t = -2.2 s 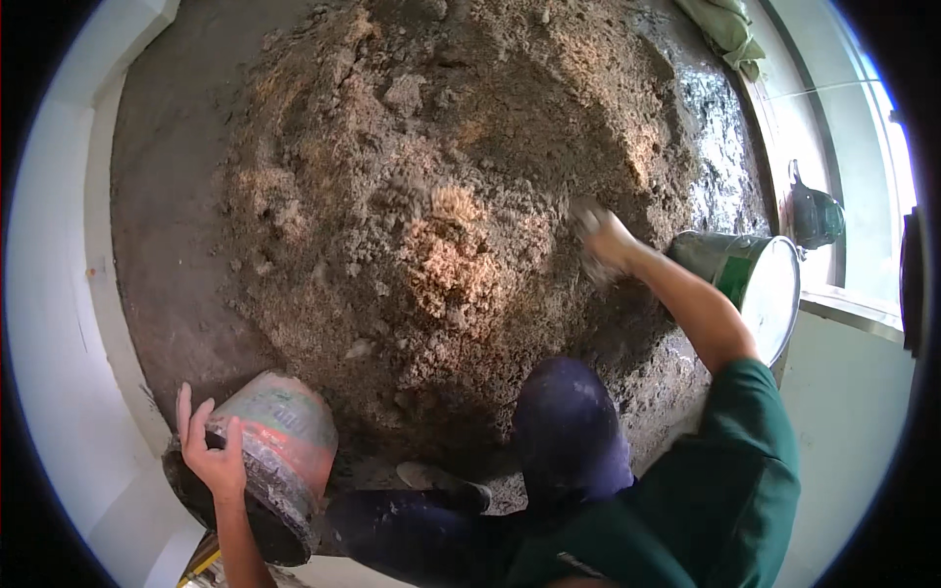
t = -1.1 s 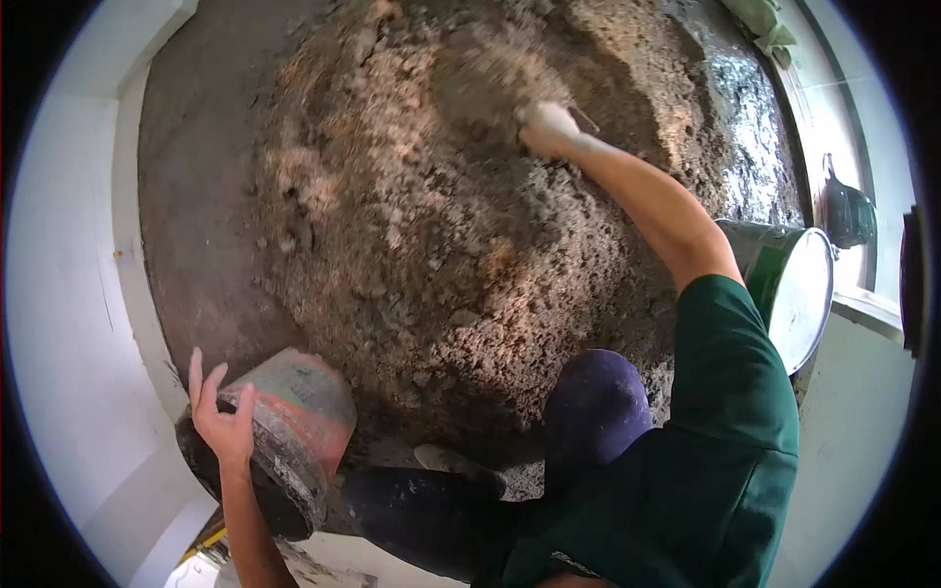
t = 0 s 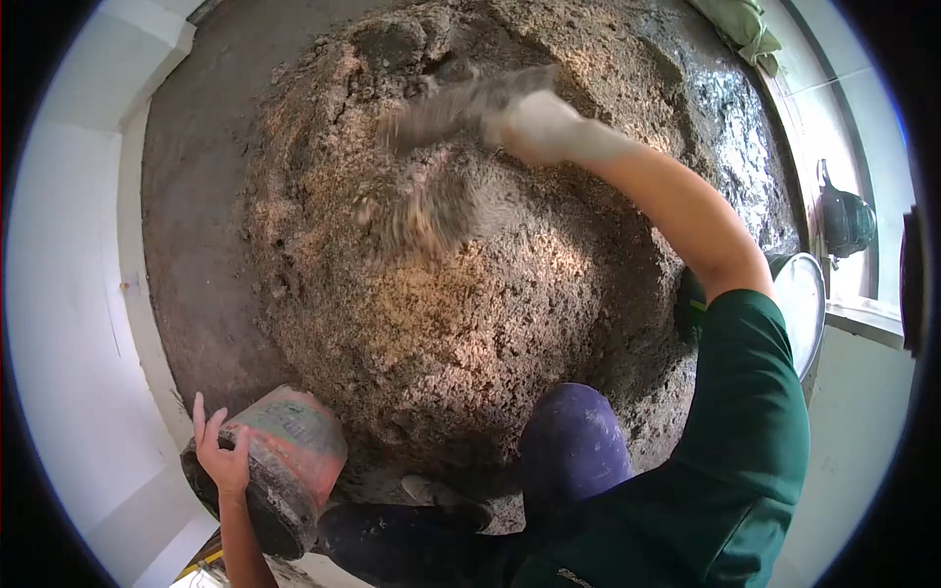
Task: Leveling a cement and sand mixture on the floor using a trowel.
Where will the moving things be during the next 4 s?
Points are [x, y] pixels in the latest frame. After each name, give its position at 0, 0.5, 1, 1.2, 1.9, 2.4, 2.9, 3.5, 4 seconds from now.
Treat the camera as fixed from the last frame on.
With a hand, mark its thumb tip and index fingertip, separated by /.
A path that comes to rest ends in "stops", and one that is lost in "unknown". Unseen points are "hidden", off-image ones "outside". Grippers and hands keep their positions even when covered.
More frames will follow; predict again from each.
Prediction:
flat metal trowel: [470, 106] [531, 167] [559, 289] [642, 329] [353, 31] [296, 114] [322, 88] [374, 114] [410, 182]
left hand: [238, 431]/[221, 413] [249, 421]/[231, 402] [261, 427]/[247, 410] [273, 418]/[258, 401] [195, 395]/[199, 388] [193, 168]/[207, 167] [202, 180]/[213, 176] [228, 226]/[237, 218] [215, 205]/[226, 192]
right hand: [520, 136]/[500, 127] [535, 211]/[535, 191] [553, 348]/[558, 329] [634, 388]/[645, 359] [323, 77]/[362, 60] [277, 131]/[297, 128] [292, 134]/[302, 127] [352, 137]/[359, 138] [345, 219]/[362, 215]

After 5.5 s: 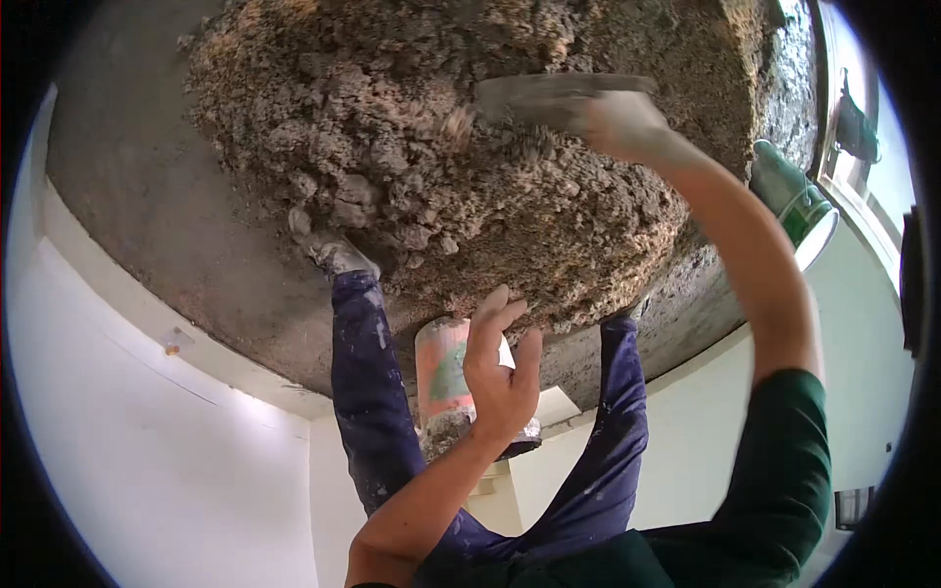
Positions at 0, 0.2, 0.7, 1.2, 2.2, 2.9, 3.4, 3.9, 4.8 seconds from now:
flat metal trowel: [562, 98] [480, 104] [692, 84] [660, 82] [646, 35] [683, 18] [740, 125] [612, 79] [582, 46]
left hand: [533, 330]/[519, 306] [493, 318]/[478, 295] [526, 346]/[515, 319] [533, 319]/[519, 295] [547, 335]/[533, 306] [559, 337]/[544, 309] [553, 346]/[547, 316] [569, 333]/[558, 302] [567, 338]/[556, 305]
right hand: [591, 126]/[580, 115] [477, 147]/[471, 146] [695, 124]/[685, 102] [668, 112]/[662, 105] [647, 67]/[645, 56] [685, 47]/[678, 34] [735, 157]/[731, 145] [623, 124]/[615, 114] [608, 87]/[593, 79]

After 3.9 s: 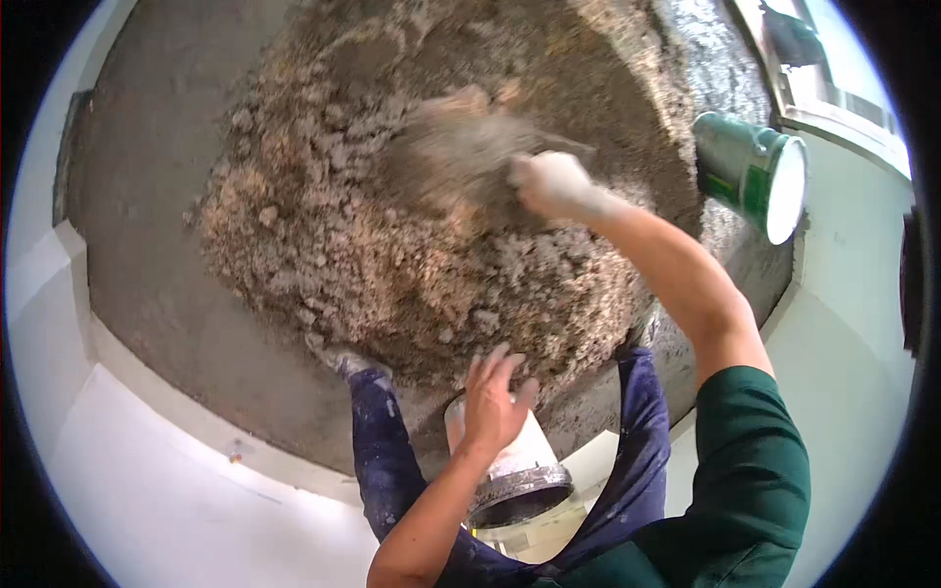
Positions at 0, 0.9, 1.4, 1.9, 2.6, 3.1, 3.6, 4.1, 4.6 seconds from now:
flat metal trowel: [522, 144] [472, 135] [494, 58] outside [560, 81] [694, 124] [621, 78] [619, 102] outside
left hand: [539, 383]/[525, 358] [540, 388]/[527, 361] [563, 403]/[550, 369] [573, 412]/[563, 377] [556, 398]/[548, 366] [540, 392]/[533, 360] [529, 371]/[518, 343] [529, 381]/[519, 351] [519, 382]/[506, 350]
right hand: [546, 181]/[538, 174] [507, 160]/[495, 158] [478, 76]/[479, 69] [596, 14]/[602, 12] [551, 100]/[548, 94] [663, 140]/[667, 140] [626, 87]/[621, 88] [608, 120]/[611, 118] [617, 10]/[620, 5]

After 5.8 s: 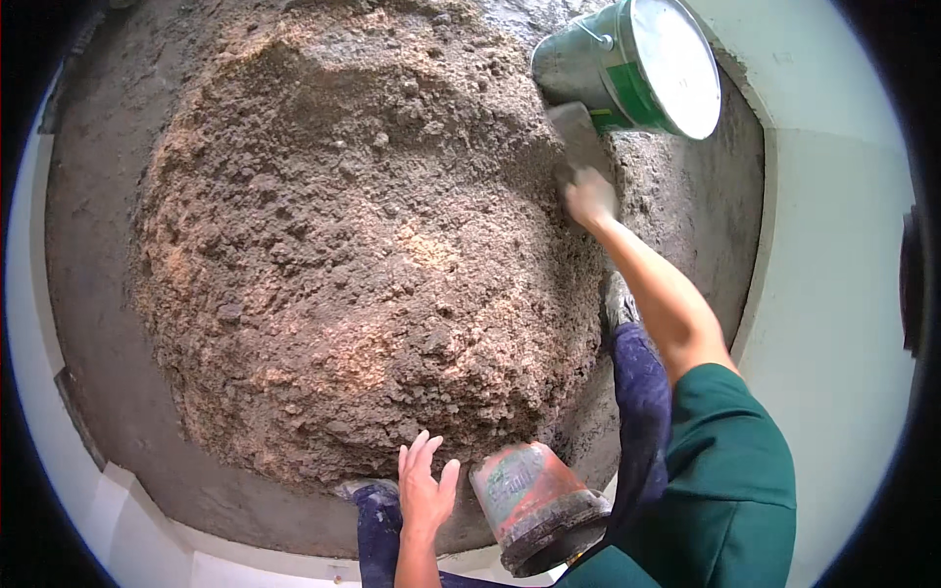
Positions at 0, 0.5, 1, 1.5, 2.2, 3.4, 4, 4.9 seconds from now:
flat metal trowel: [581, 144] [518, 173] [548, 185] [402, 174] [380, 189] [561, 369] [738, 292] [811, 257]
left hand: [456, 464]/[438, 442] [446, 456]/[428, 438] [472, 467]/[455, 443] [479, 440]/[464, 418] [498, 478]/[485, 456] outside/[404, 581] outside [730, 497]/[714, 497]
right hand: [567, 183]/[574, 176] [534, 216]/[535, 205] [536, 201]/[543, 198] [430, 218]/[418, 208] [391, 216]/[392, 215] [552, 398]/[548, 383] [726, 329]/[726, 316] [809, 276]/[806, 267]

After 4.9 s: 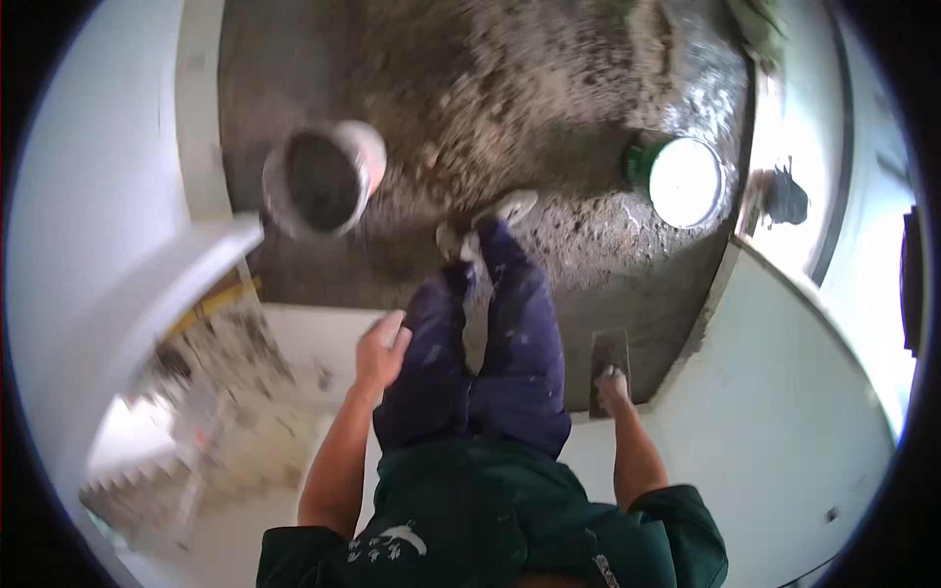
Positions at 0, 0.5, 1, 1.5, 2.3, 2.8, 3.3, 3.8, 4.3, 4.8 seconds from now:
flat metal trowel: [609, 367] [571, 179] [535, 188] [520, 238] [495, 197] [479, 247] [426, 309] [428, 400] [425, 401] [414, 402]
left hand: [399, 334]/[393, 317] [429, 408]/[423, 402] [503, 376]/[488, 358] [497, 383]/[484, 366] [558, 343]/[549, 335] [581, 352]/[570, 344] [503, 402]/[495, 400] [512, 403]/[510, 399] [507, 409]/[508, 404] [505, 411]/[507, 404]
right hand: [593, 374]/[597, 369] [581, 216]/[592, 205] [541, 220]/[542, 208] [528, 250]/[531, 243] [499, 214]/[506, 201] [496, 255]/[501, 242] [433, 313]/[432, 299] [425, 397]/[418, 390] [420, 404]/[413, 395] [412, 406]/[409, 402]

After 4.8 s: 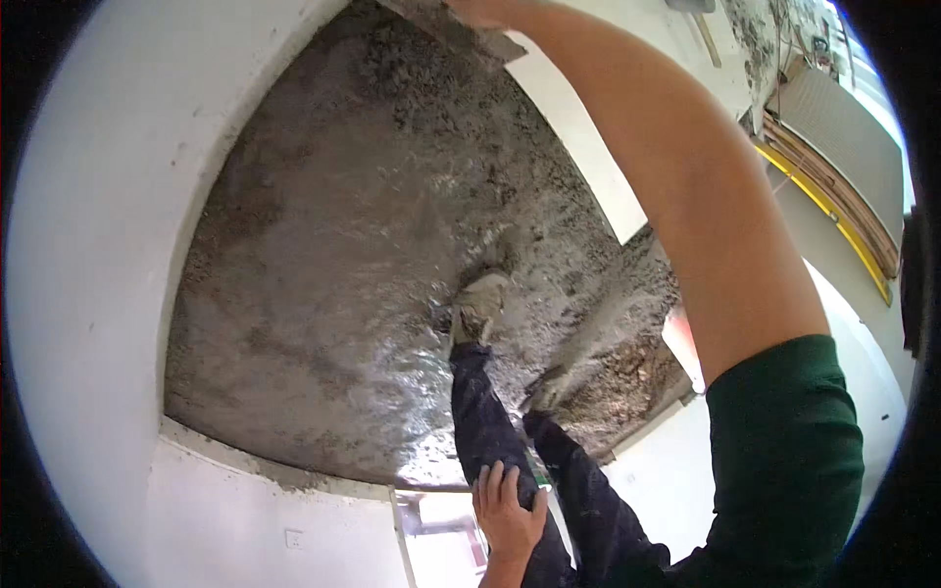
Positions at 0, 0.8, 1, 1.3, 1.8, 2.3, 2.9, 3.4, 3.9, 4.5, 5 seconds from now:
flat metal trowel: [456, 26] [546, 142] [569, 179] [599, 236] [618, 295] [556, 212] [470, 38] [451, 119] [533, 155] [574, 225] [551, 203]
left hand: [543, 490]/[516, 470] [561, 487]/[534, 470] [564, 483]/[541, 468] [560, 484]/[540, 469] [542, 489]/[528, 474] [545, 490]/[524, 475] [544, 494]/[526, 470] [546, 492]/[529, 466] [544, 493]/[522, 471] [529, 498]/[514, 477] [525, 493]/[516, 473]
right hand: [461, 16]/[467, 14] [559, 131]/[578, 151] [581, 166]/[597, 187] [615, 224]/[630, 243] [633, 296]/[642, 301] [551, 258]/[560, 263] [423, 65]/[435, 60] [429, 149]/[441, 148] [512, 203]/[518, 204] [555, 253]/[558, 252] [536, 246]/[534, 246]

